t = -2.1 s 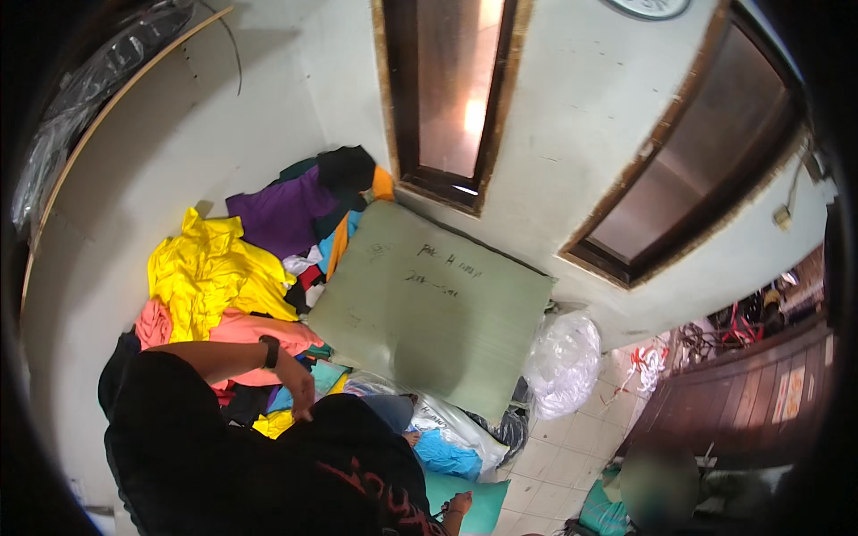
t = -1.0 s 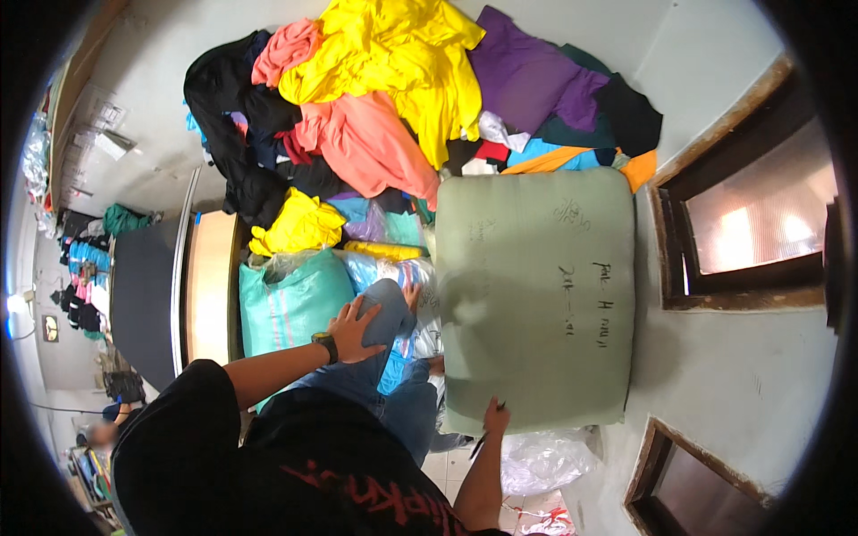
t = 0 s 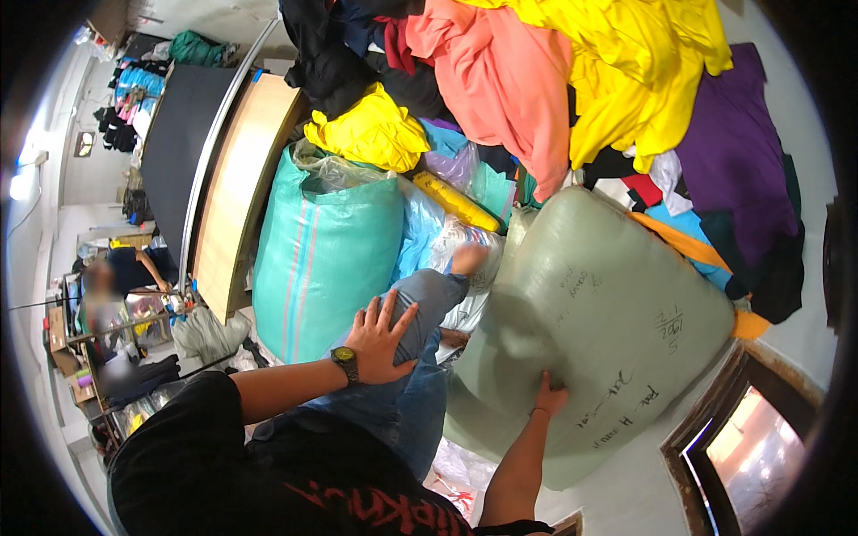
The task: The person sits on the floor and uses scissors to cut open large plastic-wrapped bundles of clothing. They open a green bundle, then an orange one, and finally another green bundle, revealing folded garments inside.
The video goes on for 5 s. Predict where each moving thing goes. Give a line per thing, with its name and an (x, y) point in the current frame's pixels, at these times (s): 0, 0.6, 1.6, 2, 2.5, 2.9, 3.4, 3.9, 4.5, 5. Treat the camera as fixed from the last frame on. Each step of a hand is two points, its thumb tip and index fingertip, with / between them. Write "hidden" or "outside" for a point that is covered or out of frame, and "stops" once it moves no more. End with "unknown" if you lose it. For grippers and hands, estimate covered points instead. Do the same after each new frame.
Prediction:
black scissors: (534, 409) (552, 410) hidden hidden hidden hidden hidden hidden (623, 233) (536, 262)
pale green woven sack with handwriting: (590, 335) (590, 335) (600, 330) (601, 326) (597, 325) (588, 313) (567, 291) (592, 326) (595, 333) (579, 331)
left hand: (410, 360)/(413, 303) (408, 325)/(412, 280) (427, 353)/(410, 309) (426, 352)/(411, 309) (420, 347)/(406, 303) (418, 345)/(405, 300) (426, 349)/(411, 300) (396, 341)/(378, 292) (360, 341)/(347, 306) (345, 338)/(344, 315)
right hand: (544, 372)/(560, 383) (570, 353)/(576, 363) (573, 196)/(584, 188) (575, 189)/(587, 185) (574, 187)/(581, 192) (583, 194)/(589, 197) (578, 185)/(590, 199) (581, 184)/(587, 189) (578, 208)/(586, 207) (495, 242)/(504, 244)

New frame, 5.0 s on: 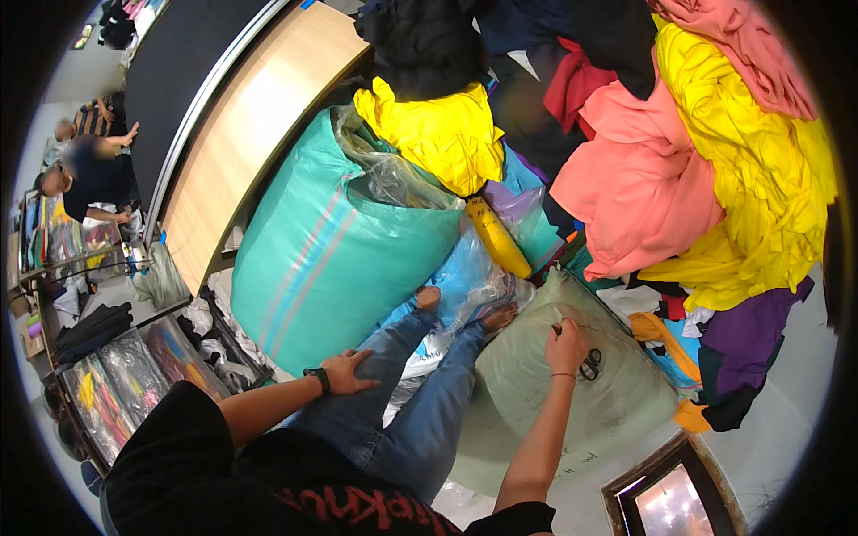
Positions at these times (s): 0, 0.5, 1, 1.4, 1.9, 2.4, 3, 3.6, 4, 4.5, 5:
black scissors: (587, 362) (593, 340) (596, 331) (621, 348) (645, 365) (651, 355) (646, 351) (637, 352) (638, 368) (565, 364) (585, 379)
pale green woven sack with handwriting: (574, 391) (548, 393) (553, 393) (571, 399) (593, 398) (604, 385) (597, 385) (575, 395) (582, 411) (574, 405) (576, 398)
left hand: (379, 386)/(371, 350) (381, 386)/(370, 354) (391, 403)/(375, 375) (423, 412)/(399, 385) (459, 415)/(430, 378) (477, 426)/(451, 401) (472, 432)/(455, 415) (433, 388)/(421, 367) (438, 386)/(435, 354) (442, 368)/(440, 338) (429, 371)/(426, 347)
right hand: (556, 328)/(562, 332) (564, 298)/(570, 301) (565, 287)/(569, 295) (614, 330)/(611, 334) (639, 321)/(643, 323) (640, 310)/(644, 315) (632, 308)/(637, 312) (624, 309)/(629, 310) (619, 330)/(623, 331) (540, 325)/(549, 324) (608, 346)/(601, 346)

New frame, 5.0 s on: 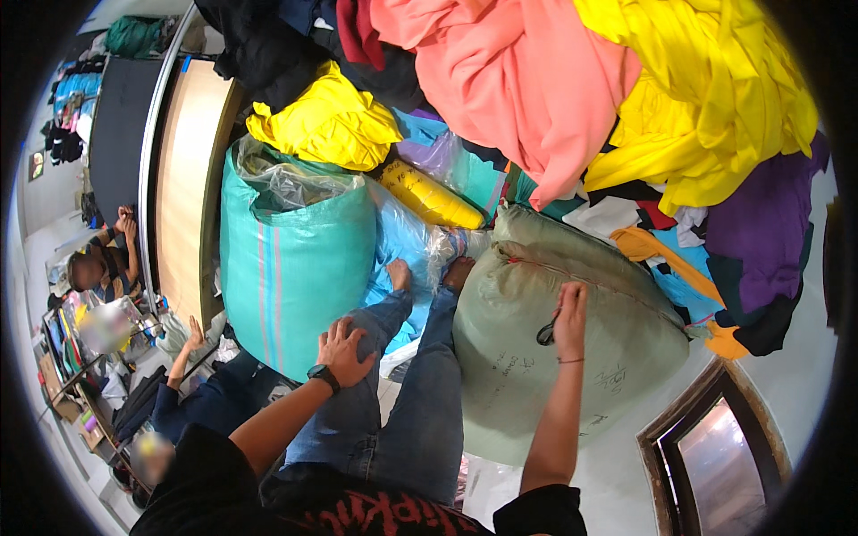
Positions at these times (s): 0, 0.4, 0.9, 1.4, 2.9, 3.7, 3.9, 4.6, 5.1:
black scissors: (548, 331) hidden hidden hidden (503, 369) (509, 348) (510, 344) (522, 343) (511, 346)
pale green woven sack with handwriting: (570, 351) (570, 351) (570, 351) (570, 351) (575, 354) (558, 365) (552, 357) (540, 352) (541, 354)
left hand: (371, 356)/(363, 332) (376, 363)/(366, 339) (379, 364)/(370, 340) (397, 372)/(395, 340) (511, 337)/(518, 307) (526, 290)/(524, 267) (529, 285)/(527, 262) (514, 275)/(519, 258) (521, 285)/(538, 267)
right hand: (568, 285)/(562, 286) (573, 256)/(577, 265) (558, 271)/(564, 276) (534, 293)/(535, 299) (486, 364)/(489, 362) (507, 333)/(497, 332) (509, 330)/(499, 328) (521, 329)/(510, 330) (517, 334)/(505, 332)

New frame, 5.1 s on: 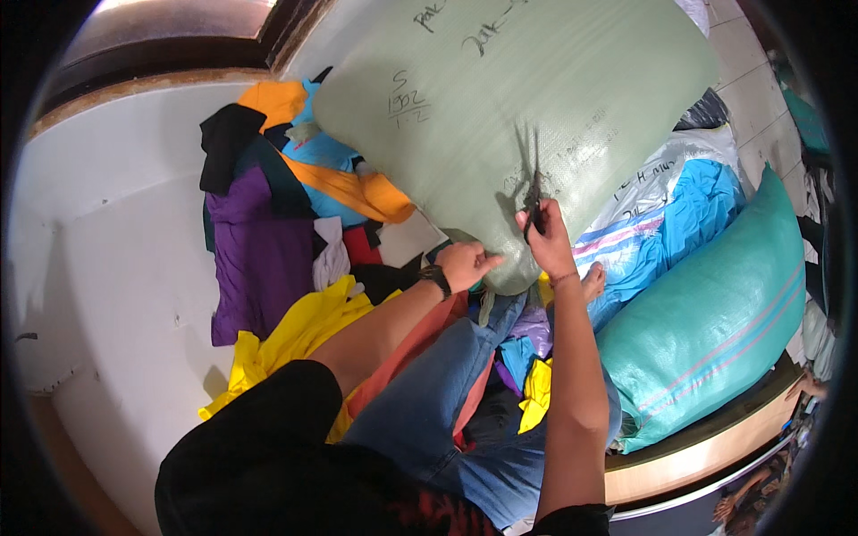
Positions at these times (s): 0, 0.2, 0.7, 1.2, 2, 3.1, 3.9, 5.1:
black scissors: (535, 192) (563, 241) (494, 313) (488, 314) (486, 303) (487, 311) (485, 293) (485, 296)
pale green woven sack with handwriting: (516, 114) (510, 123) (503, 132) (504, 133) (503, 133) (500, 134) (500, 131) (499, 127)
left hand: (496, 256)/(475, 262) (499, 254)/(480, 258) (492, 252)/(474, 252) (491, 253)/(474, 252) (476, 272)/(476, 256) (475, 260)/(477, 257) (475, 265)/(475, 261) (478, 251)/(471, 246)
right hand: (518, 215)/(535, 213) (531, 263)/(548, 261) (488, 335)/(488, 335) (474, 339)/(485, 332) (467, 324)/(482, 325) (466, 336)/(479, 332) (464, 305)/(480, 306) (464, 319)/(477, 319)

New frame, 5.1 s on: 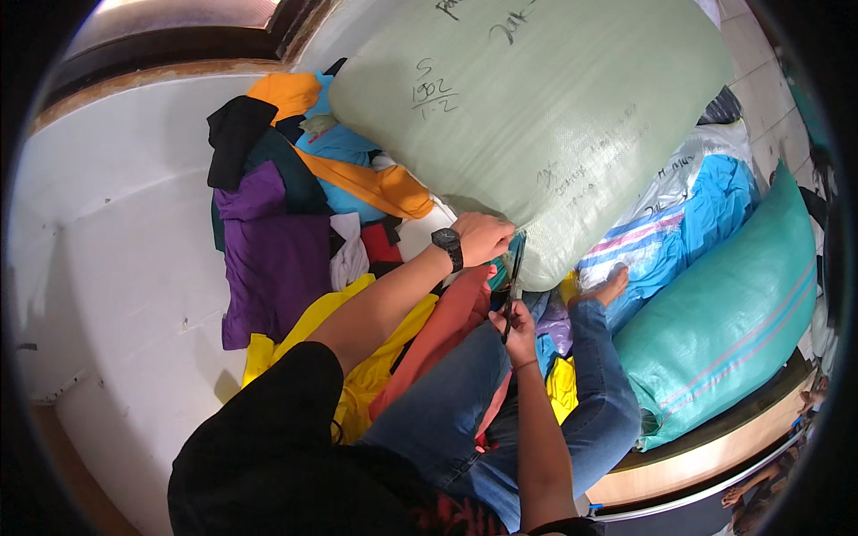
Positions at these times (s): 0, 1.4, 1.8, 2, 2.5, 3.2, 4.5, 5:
black scissors: (512, 289) (527, 250) (529, 230) (528, 227) (537, 205) (548, 178) (575, 83) (577, 71)
pale green woven sack with handwriting: (530, 114) (526, 98) (529, 99) (528, 103) (523, 100) (519, 100) (522, 83) (523, 81)
left hand: (506, 242)/(499, 238) (523, 215)/(515, 199) (516, 217)/(514, 206) (516, 217)/(512, 208) (500, 214)/(497, 206) (529, 173)/(523, 154) (542, 178)/(526, 148) (539, 178)/(526, 148)
right hand: (490, 314)/(504, 314) (505, 274)/(515, 274) (505, 257)/(514, 258) (504, 247)/(514, 249) (511, 229)/(522, 232) (526, 198)/(534, 201) (566, 96)/(565, 104) (573, 80)/(566, 88)

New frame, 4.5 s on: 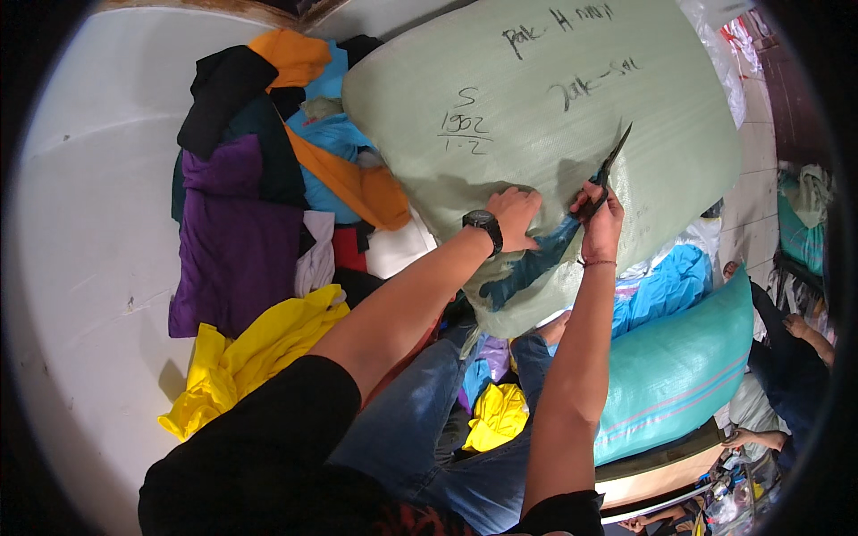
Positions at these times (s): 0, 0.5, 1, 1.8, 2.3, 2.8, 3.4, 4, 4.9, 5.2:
black scissors: (603, 174) (610, 164) (610, 173) (614, 140) (634, 110) (713, 49) (646, 125) (643, 87) (653, 15) (653, 7)
pale green woven sack with handwriting: (550, 147) (550, 144) (561, 140) (576, 122) (583, 106) (590, 98) (590, 91) (600, 72) (606, 37) (602, 31)
left hand: (534, 244)/(529, 212) (531, 243)/(529, 211) (517, 211)/(512, 210) (565, 162)/(559, 156) (545, 147)/(539, 146) (525, 139)/(519, 140) (602, 83)/(598, 76) (604, 78)/(607, 72) (566, 19)/(561, 17) outside/(523, 0)
right hand: (590, 184)/(585, 189) (602, 171)/(592, 174) (596, 187)/(592, 188) (599, 151)/(598, 160) (622, 119)/(622, 127) (708, 55)/(698, 63) (640, 134)/(636, 149) (636, 88)/(630, 105) (651, 14)/(644, 23) (652, 4)/(642, 7)

